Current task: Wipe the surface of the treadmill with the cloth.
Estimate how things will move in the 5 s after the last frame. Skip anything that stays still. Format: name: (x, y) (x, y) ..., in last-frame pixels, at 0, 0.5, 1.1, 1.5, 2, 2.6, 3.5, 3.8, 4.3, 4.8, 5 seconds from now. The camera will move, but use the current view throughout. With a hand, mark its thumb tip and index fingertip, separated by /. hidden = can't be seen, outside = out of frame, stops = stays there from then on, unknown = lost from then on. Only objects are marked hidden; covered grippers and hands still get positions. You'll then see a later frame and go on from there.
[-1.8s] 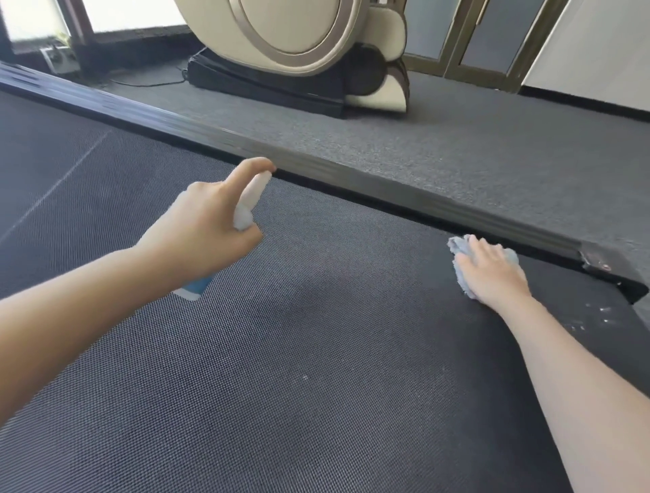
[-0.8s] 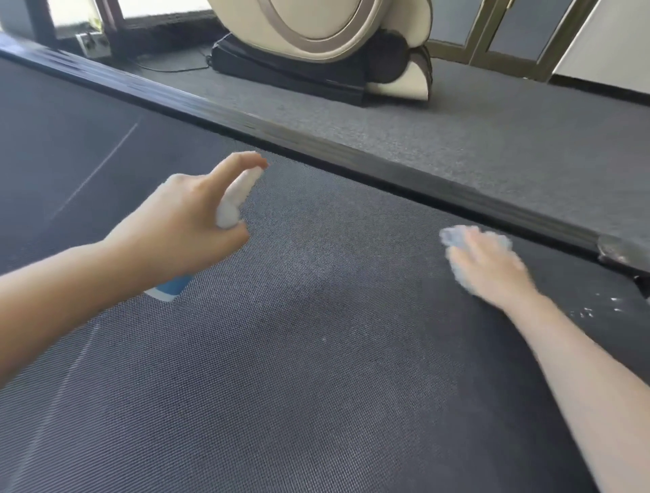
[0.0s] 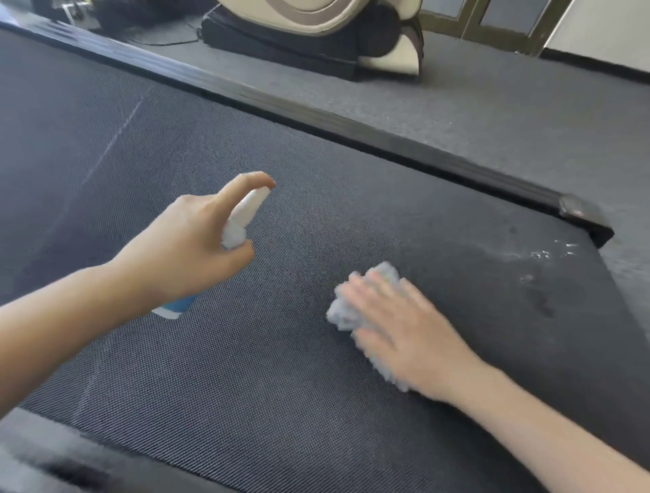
small white spray bottle with blue label: (217, 252) (255, 258) (272, 249) (240, 259) (216, 269) (226, 267) (217, 267) (227, 270) (240, 276) (240, 264) (240, 271)
gray-blue cleaning cloth: (377, 321) (435, 251) (436, 257) (328, 320) (384, 293) (344, 256) (372, 323) (380, 339) (413, 330) (364, 271) (355, 320)
left hand: (247, 247)/(273, 189) (277, 239)/(303, 194) (290, 227)/(318, 187) (262, 240)/(289, 182) (250, 254)/(272, 196) (256, 255)/(280, 196) (247, 256)/(269, 197) (258, 261)/(284, 199) (272, 268)/(298, 206) (271, 256)/(296, 195) (272, 263)/(293, 203)
right hand: (362, 329)/(345, 287) (417, 242)/(421, 218) (417, 250)/(421, 224) (300, 331)/(286, 281) (360, 295)/(350, 257) (317, 256)/(312, 223) (339, 310)/(319, 269) (364, 366)/(350, 300) (390, 339)/(368, 307) (340, 270)/(328, 244) (334, 345)/(315, 304)

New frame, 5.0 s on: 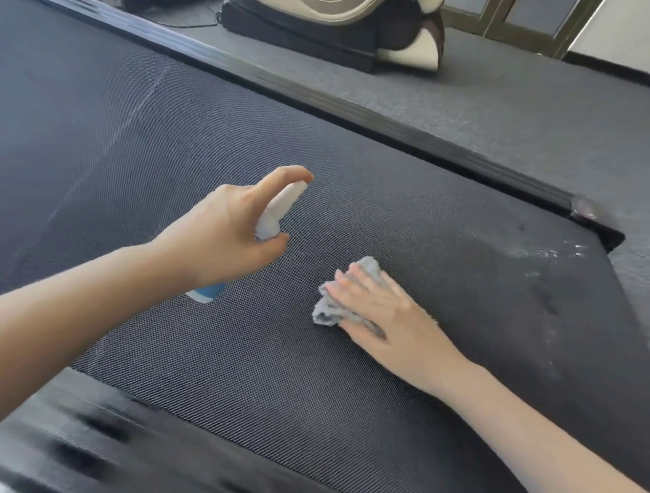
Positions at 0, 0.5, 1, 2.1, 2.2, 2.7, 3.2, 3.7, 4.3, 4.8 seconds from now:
small white spray bottle with blue label: (252, 242) (231, 238) (236, 241) (248, 245) (268, 245) (313, 262) (398, 331) (473, 334) (519, 307) (544, 313)
gray-blue cleaning cloth: (360, 299) (391, 245) (418, 246) (421, 289) (450, 291) (424, 375) outside outside outside outside
left hand: (283, 237)/(307, 180) (264, 232)/(290, 175) (271, 234)/(295, 175) (278, 235)/(305, 181) (297, 236)/(328, 183) (349, 253)/(391, 201) (429, 325)/(482, 280) (492, 317)/(528, 277) (549, 290)/(587, 247) (572, 312)/(615, 260)
right hand: (338, 321)/(322, 281) (376, 229)/(366, 214) (408, 232)/(404, 219) (411, 284)/(401, 255) (443, 282)/(438, 256) (414, 367)/(405, 325) outside outside (642, 418)/(638, 376) (637, 415)/(636, 375)

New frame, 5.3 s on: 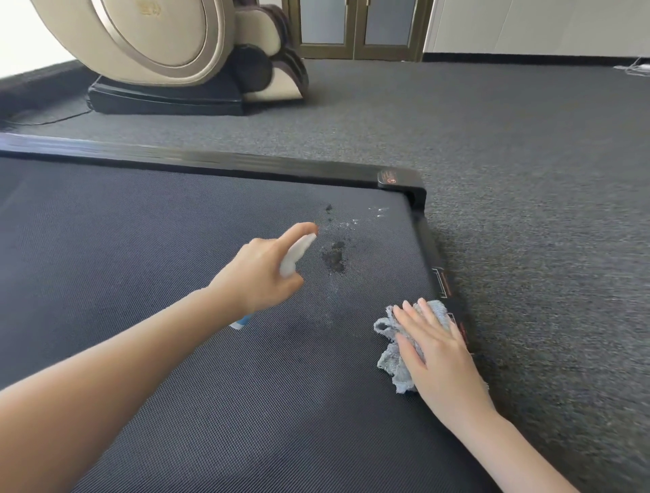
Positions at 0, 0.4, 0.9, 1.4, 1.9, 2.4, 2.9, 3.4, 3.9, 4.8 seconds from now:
small white spray bottle with blue label: (275, 281) (256, 288) (302, 223) (333, 207) (348, 199) (267, 223) (211, 280) (220, 282) (206, 290) (212, 306)
gray-blue cleaning cloth: (416, 345) (418, 345) (419, 345) (401, 324) (402, 324) (402, 324) (330, 277) (320, 368) (376, 244) (348, 329)
left hand: (299, 271)/(316, 227) (294, 277)/(292, 234) (309, 209)/(322, 175) (340, 199)/(359, 163) (355, 190)/(365, 161) (282, 214)/(295, 181) (235, 267)/(260, 225) (247, 272)/(271, 226) (236, 280)/(255, 235) (241, 297)/(265, 247)
right hand: (401, 335)/(392, 302) (399, 336)/(392, 303) (400, 334)/(390, 302) (382, 298)/(370, 294) (383, 301)/(374, 293) (377, 308)/(373, 287) (315, 268)/(312, 250) (296, 372)/(278, 333) (364, 236)/(366, 219) (336, 345)/(322, 305)

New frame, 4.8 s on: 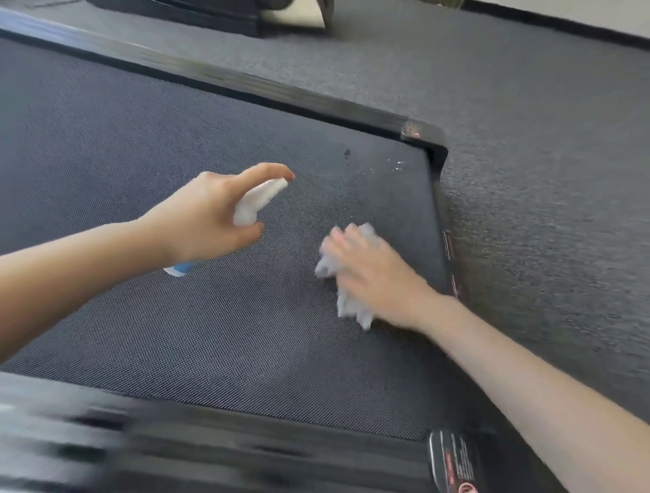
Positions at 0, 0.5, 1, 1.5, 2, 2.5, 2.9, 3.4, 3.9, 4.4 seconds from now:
small white spray bottle with blue label: (230, 227) (232, 243) (223, 215) (210, 160) (216, 151) (261, 153) (284, 146) (314, 144) (352, 144) (298, 136)
gray-blue cleaning cloth: (354, 273) (413, 248) (338, 365) (295, 220) (388, 162) (362, 198) (396, 178) (391, 229) (391, 228) (394, 213)
left hand: (259, 222)/(290, 174) (264, 238)/(296, 190) (259, 210)/(297, 149) (246, 158)/(277, 102) (244, 161)/(278, 107) (285, 154)/(311, 109) (304, 139)/(337, 96) (331, 132)/(346, 105) (370, 137)/(388, 109) (316, 136)/(337, 101)
right hand: (341, 286)/(331, 247) (403, 239)/(393, 216) (317, 400)/(283, 360) (274, 215)/(266, 185) (374, 149)/(379, 136) (354, 191)/(347, 171) (387, 166)/(391, 149) (378, 216)/(372, 191) (375, 217)/(374, 188) (378, 197)/(378, 174)

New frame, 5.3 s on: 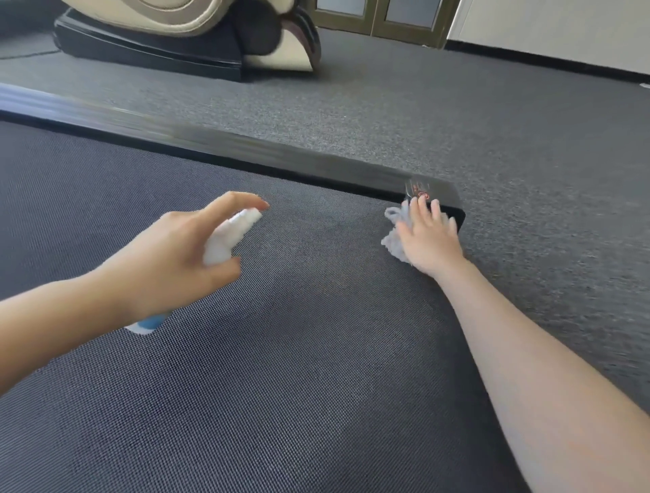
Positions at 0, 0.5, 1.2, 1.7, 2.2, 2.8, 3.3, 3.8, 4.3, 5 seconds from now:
small white spray bottle with blue label: (200, 269) (188, 255) (167, 271) (181, 284) (176, 276) (183, 284) (213, 304) (176, 321) (219, 367) (196, 433)
gray-blue cleaning cloth: (416, 232) (273, 299) (311, 315) (409, 269) (358, 265) (415, 246) (306, 459) (422, 234) (351, 481) (408, 260)
left hand: (237, 261)/(263, 209) (231, 243)/(249, 190) (207, 264)/(235, 203) (220, 275)/(250, 216) (216, 266)/(247, 209) (230, 273)/(257, 216) (254, 295)/(290, 230) (219, 309)/(254, 250) (265, 357)/(310, 292) (248, 414)/(291, 341)
right hand: (403, 217)/(415, 198) (245, 297)/(233, 253) (279, 311)/(273, 267) (389, 266)/(388, 240) (339, 294)/(337, 247) (401, 236)/(405, 210) (267, 474)/(243, 400) (413, 227)/(412, 203) outside/(280, 427) (389, 250)/(392, 225)

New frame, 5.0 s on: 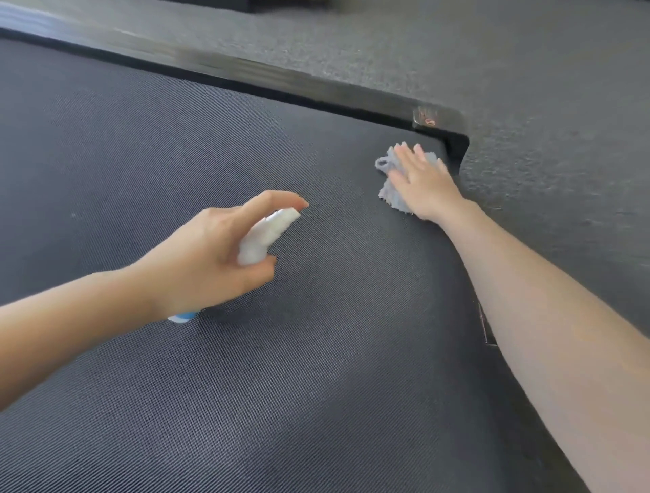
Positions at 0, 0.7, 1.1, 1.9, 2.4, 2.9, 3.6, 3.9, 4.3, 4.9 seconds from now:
small white spray bottle with blue label: (237, 265) (237, 259) (196, 270) (34, 293) outside (34, 283) outside outside (89, 291) (202, 313)
gray-blue cleaning cloth: (409, 180) (427, 310) (402, 354) (362, 346) (264, 343) (421, 310) (101, 218) (98, 320) (337, 340) (359, 335)
left hand: (273, 260)/(305, 207) (276, 249)/(314, 192) (237, 261)/(275, 197) (93, 275)/(103, 208) (57, 246)/(58, 171) (105, 266)/(115, 194) outside outside (139, 271)/(155, 202) (244, 298)/(269, 222)
right hand: (392, 169)/(396, 148) (404, 309)/(388, 263) (376, 354)/(363, 294) (340, 332)/(337, 283) (226, 334)/(235, 273) (394, 290)/(412, 254) (49, 218)/(55, 176) (47, 327)/(50, 265) (304, 327)/(327, 270) (370, 295)/(380, 267)

